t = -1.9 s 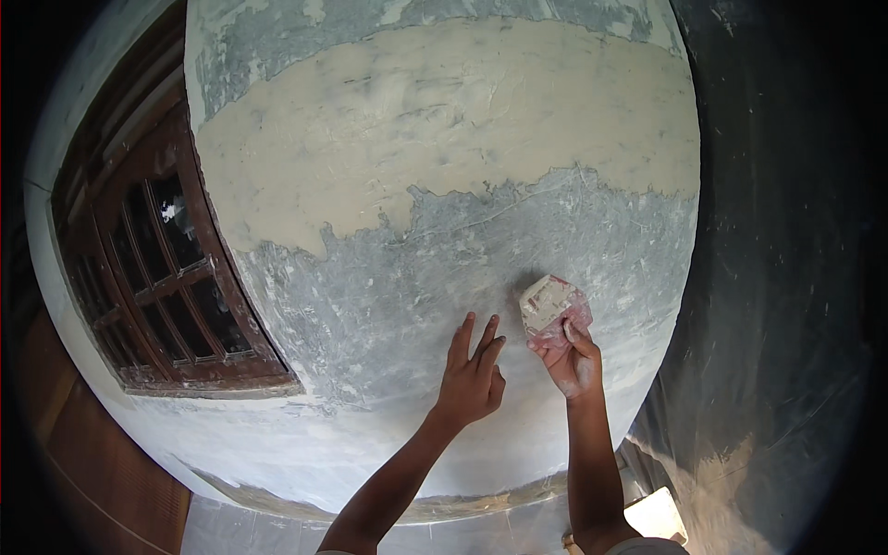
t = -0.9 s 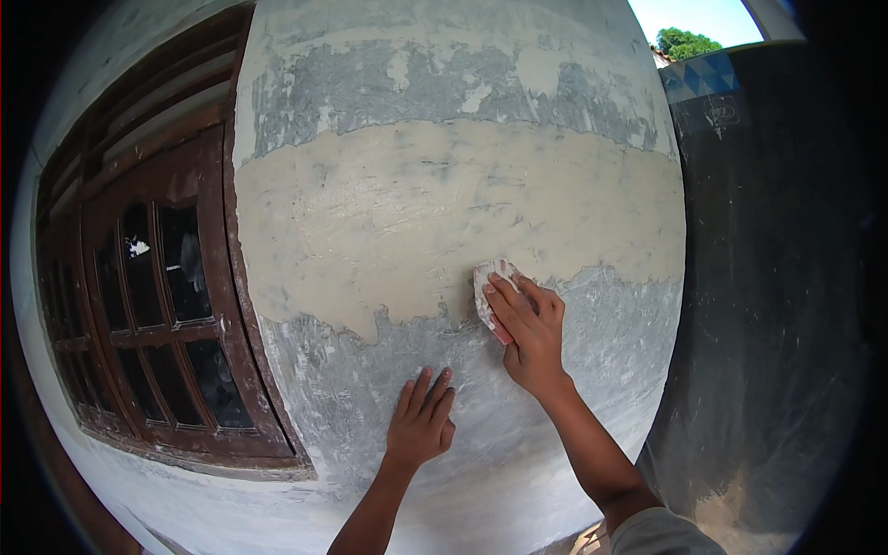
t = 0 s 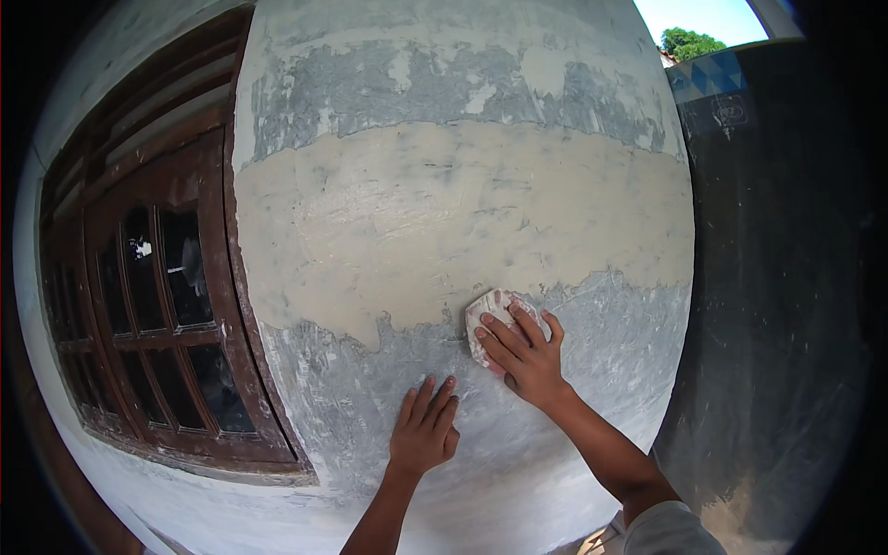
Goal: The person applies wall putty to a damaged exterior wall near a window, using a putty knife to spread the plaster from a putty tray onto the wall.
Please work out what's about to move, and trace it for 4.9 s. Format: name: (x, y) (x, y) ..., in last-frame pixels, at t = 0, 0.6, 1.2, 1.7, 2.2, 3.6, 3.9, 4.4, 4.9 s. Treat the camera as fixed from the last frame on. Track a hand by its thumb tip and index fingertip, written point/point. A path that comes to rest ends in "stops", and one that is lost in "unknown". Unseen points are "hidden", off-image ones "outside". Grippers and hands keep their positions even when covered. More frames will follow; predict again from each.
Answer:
pink plastic putty scraper: (499, 327) (503, 334) (500, 322) (505, 335) (509, 356) (492, 327) (509, 327) (487, 331) (479, 355)
left hand: (449, 419)/(452, 400) (447, 422)/(451, 402) (447, 420)/(450, 401) (446, 422)/(449, 403) (445, 422)/(448, 403) (443, 422)/(446, 403) (442, 421)/(445, 402) (445, 422)/(449, 404) (432, 436)/(438, 417)
right hand: (496, 354)/(480, 336) (504, 355)/(486, 334) (496, 348)/(484, 324) (502, 357)/(491, 335) (506, 373)/(495, 349) (482, 354)/(477, 330) (494, 355)/(491, 327) (478, 360)/(475, 329) (469, 372)/(468, 346)

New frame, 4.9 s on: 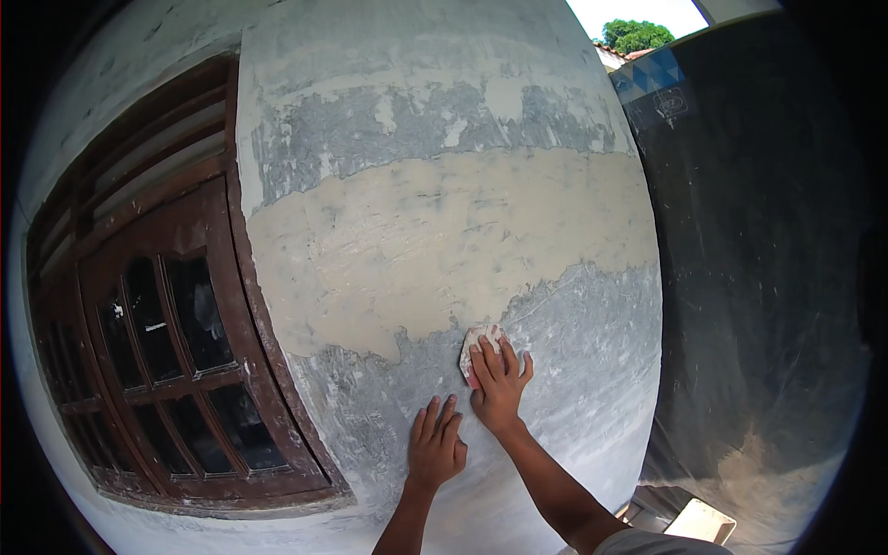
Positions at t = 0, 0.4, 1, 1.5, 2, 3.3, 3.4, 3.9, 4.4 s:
pink plastic putty scraper: (481, 355) (452, 364) (454, 339) (533, 432) (667, 507) outside (670, 552) outside outside
left hand: (452, 437)/(455, 419) (434, 453)/(436, 435) (435, 451)/(436, 436) (489, 489)/(488, 469) (622, 525)/(627, 500) outside outside outside outside
right hand: (475, 372)/(470, 349) (453, 381)/(440, 358) (450, 367)/(438, 343) (538, 454)/(524, 432) (664, 513)/(662, 502) outside/(664, 550) outside/(667, 547) outside/(659, 552) outside

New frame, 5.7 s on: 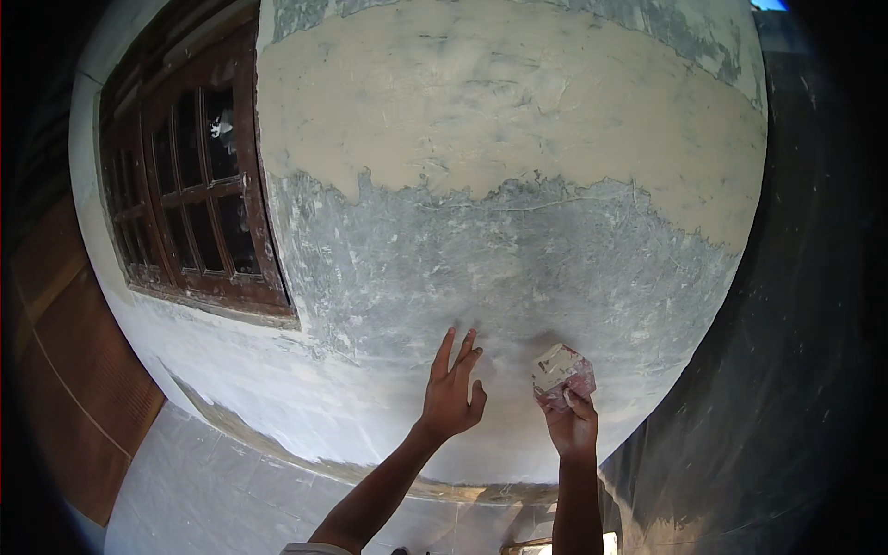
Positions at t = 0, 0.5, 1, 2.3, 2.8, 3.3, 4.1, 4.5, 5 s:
pink plastic putty scraper: (562, 376) (472, 311) (480, 269) (534, 254) (529, 230) (523, 209) (549, 216) (539, 216) (527, 257)
left hand: (473, 385)/(476, 351) (367, 321)/(361, 289) (415, 291)/(418, 259) (474, 286)/(483, 264) (471, 286)/(477, 264) (469, 285)/(467, 256) stops
right hand: (570, 394)/(566, 363) (477, 326)/(480, 296) (481, 281)/(493, 255) (527, 266)/(519, 240) (518, 249)/(513, 219) (514, 237)/(510, 206) (538, 242)/(539, 213) (531, 242)/(531, 210) (518, 277)/(513, 249)

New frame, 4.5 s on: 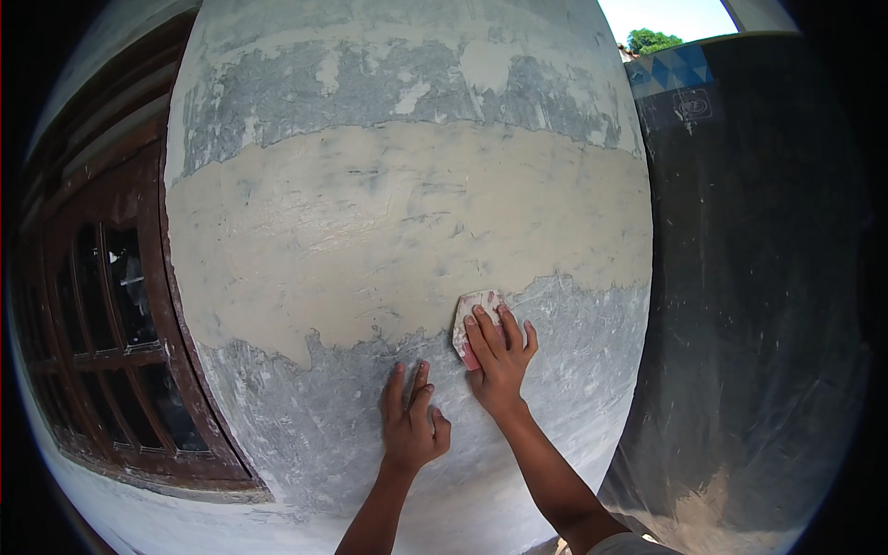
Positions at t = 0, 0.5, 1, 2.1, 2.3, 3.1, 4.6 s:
pink plastic putty scraper: (479, 327) (475, 366) (493, 360) (466, 345) (475, 438) outside outside
left hand: (430, 411)/(428, 387) (431, 411)/(428, 386) (430, 411)/(428, 388) (435, 423)/(421, 396) (437, 459)/(425, 431) outside outside
right hand: (476, 352)/(471, 325) (471, 386)/(462, 364) (488, 372)/(482, 349) (466, 374)/(454, 344) (479, 457)/(465, 435) outside outside

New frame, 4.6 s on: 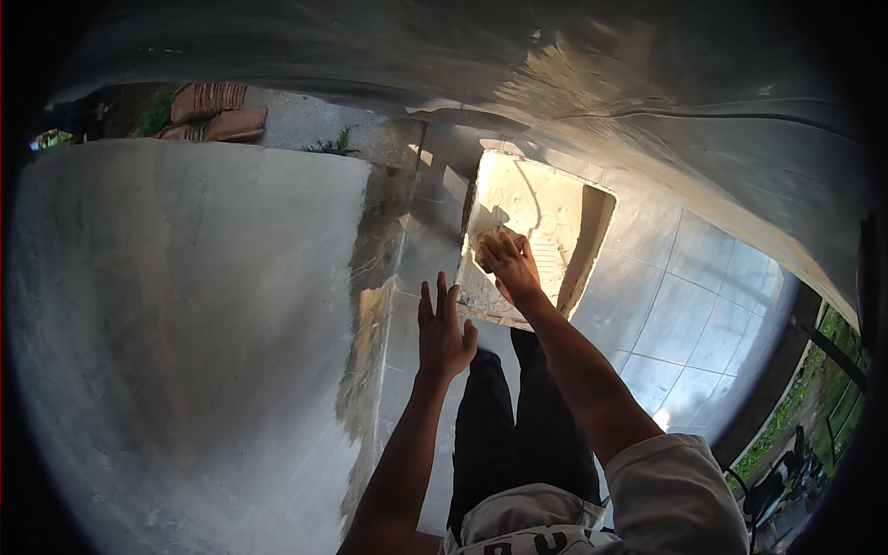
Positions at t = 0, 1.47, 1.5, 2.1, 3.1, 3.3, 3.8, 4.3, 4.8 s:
pink plastic putty scraper: (497, 250) (204, 362) (169, 369) hidden hidden hidden hidden hidden hidden
left hand: (463, 326)/(452, 289) (192, 435)/(142, 425) (174, 448)/(127, 440) unknown
right hand: (494, 274)/(482, 248) (213, 394)/(186, 329) (180, 400)/(156, 335) unknown

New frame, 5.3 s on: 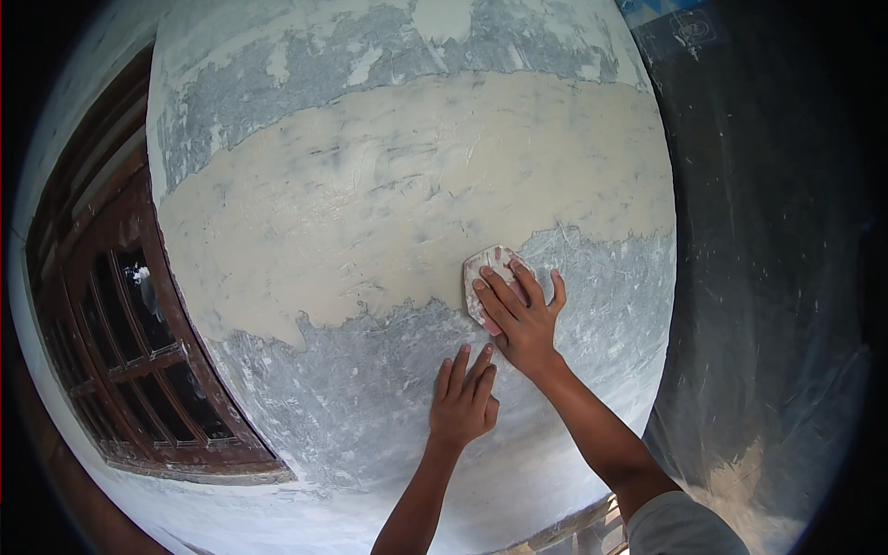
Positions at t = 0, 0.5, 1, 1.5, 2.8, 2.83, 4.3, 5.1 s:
pink plastic putty scraper: (494, 287) (508, 296) (519, 310) (515, 330) (504, 325) (505, 330) (679, 471) outside
left hand: (484, 390)/(488, 370) (485, 390)/(489, 369) (484, 389)/(487, 368) (483, 389)/(486, 369) (486, 389)/(488, 368) (486, 389)/(487, 368) (604, 498)/(613, 472) outside/(631, 554)
right hand: (486, 311)/(478, 285) (500, 320)/(492, 294) (510, 327)/(500, 304) (511, 343)/(498, 321) (498, 343)/(487, 322) (500, 349)/(489, 328) (679, 481)/(676, 461) outside

